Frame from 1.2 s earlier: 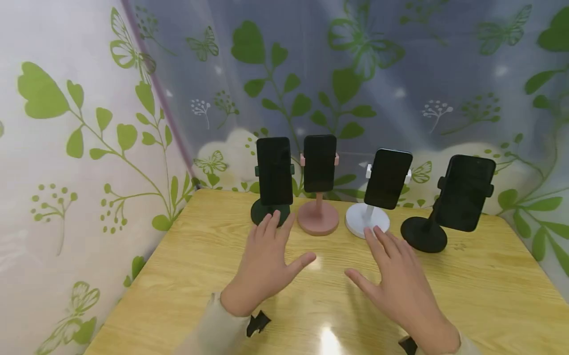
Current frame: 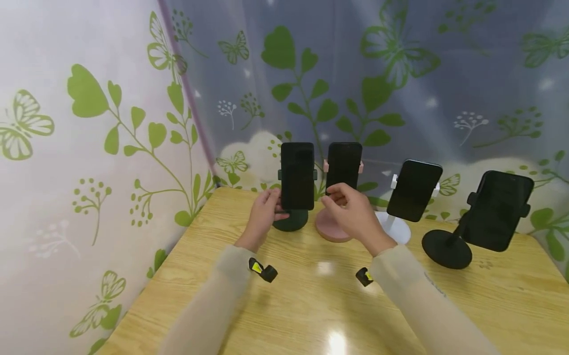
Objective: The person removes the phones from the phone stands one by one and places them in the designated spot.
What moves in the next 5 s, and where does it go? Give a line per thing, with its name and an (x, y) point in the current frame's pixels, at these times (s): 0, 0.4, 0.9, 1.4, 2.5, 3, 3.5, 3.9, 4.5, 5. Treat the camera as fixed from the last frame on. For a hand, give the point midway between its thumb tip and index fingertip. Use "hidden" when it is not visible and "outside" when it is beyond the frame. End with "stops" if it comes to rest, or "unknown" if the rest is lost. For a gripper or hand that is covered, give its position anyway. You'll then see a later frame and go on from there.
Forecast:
dark green phone stand: (291, 217) (295, 218) (296, 223) (301, 238) (321, 267) (337, 275) (349, 280) (347, 279) (343, 265) (343, 263)
large black smartphone: (297, 176) (298, 176) (300, 182) (308, 194) (340, 219) (359, 229) (376, 235) stops
left hand: (283, 190) (287, 189) (288, 197) (296, 209) (326, 234) (340, 241) (354, 246) (352, 247) (343, 234) (345, 227)
right hand: (321, 194) (316, 191) (317, 190) (332, 196) (357, 213) (377, 224) (394, 232) (396, 232) (403, 208) (383, 202)

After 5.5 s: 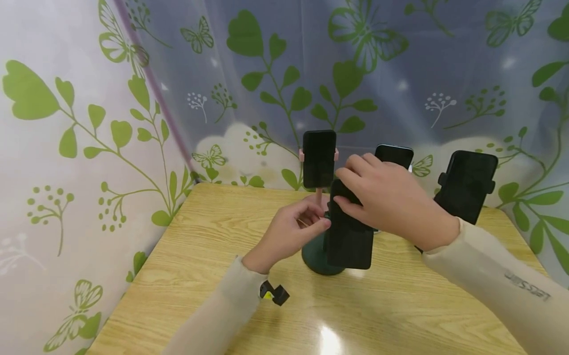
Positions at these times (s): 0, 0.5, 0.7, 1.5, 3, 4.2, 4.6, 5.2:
large black smartphone: (349, 229) (350, 231) (350, 232) (350, 235) (353, 239) stops

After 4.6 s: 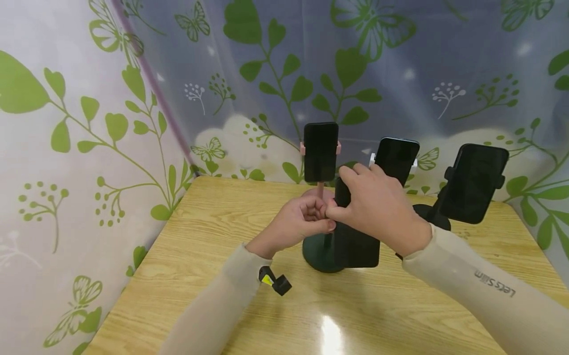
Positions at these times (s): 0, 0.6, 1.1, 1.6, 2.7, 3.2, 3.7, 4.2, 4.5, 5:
large black smartphone: (357, 237) (356, 237) (357, 237) (357, 237) (357, 238) (355, 237) (355, 236) (354, 234) (352, 229) (364, 227)
left hand: (329, 220) (329, 221) (329, 221) (332, 221) (330, 222) (327, 218) (331, 208) (332, 212) stops
right hand: (341, 197) (339, 197) (337, 198) (338, 199) (337, 199) (337, 197) (338, 196) (339, 196) (341, 194) (357, 189)

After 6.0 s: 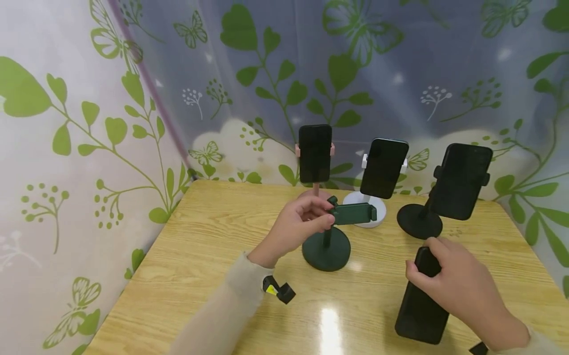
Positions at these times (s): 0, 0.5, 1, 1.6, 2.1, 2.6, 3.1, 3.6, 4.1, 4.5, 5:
large black smartphone: (424, 301) (423, 311) (413, 304) (404, 292) (403, 289) (401, 287) stops
right hand: (411, 259) (402, 265) (391, 256) (381, 249) (380, 247) (376, 246) (376, 246) (376, 246) (376, 244) (372, 242) (379, 218)

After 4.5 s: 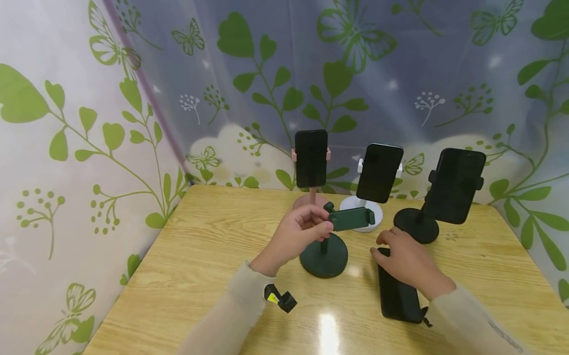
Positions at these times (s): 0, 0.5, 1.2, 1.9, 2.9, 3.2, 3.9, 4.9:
dark green phone stand: (325, 246) (326, 246) (325, 248) (288, 238) (239, 200) (237, 195) (234, 190) (234, 190)
left hand: (328, 220) (330, 219) (330, 219) (287, 210) (236, 171) (233, 166) (268, 177) (296, 151)
right hand: (369, 246) (375, 222) (365, 225) (357, 231) (385, 249) (392, 253) (369, 223) (368, 207)

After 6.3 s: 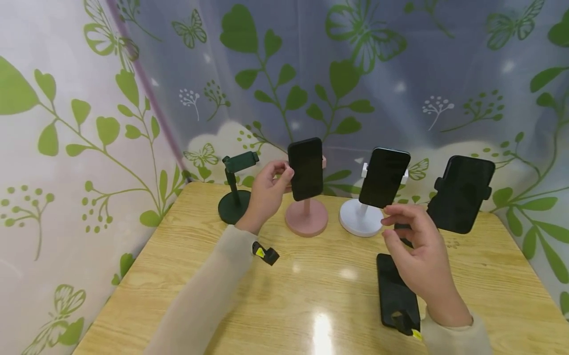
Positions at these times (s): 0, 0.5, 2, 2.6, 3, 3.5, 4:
pink phone stand: (307, 210) (306, 222) (312, 275) (326, 289) stops
small black smartphone: (306, 169) (304, 181) (317, 230) (332, 243) (332, 244) (334, 242) (335, 239)
left hand: (291, 169) (289, 180) (297, 228) (308, 236) stops
right hand: (380, 217) (381, 218) (381, 220) (374, 225) (371, 225) (364, 227) (362, 205)

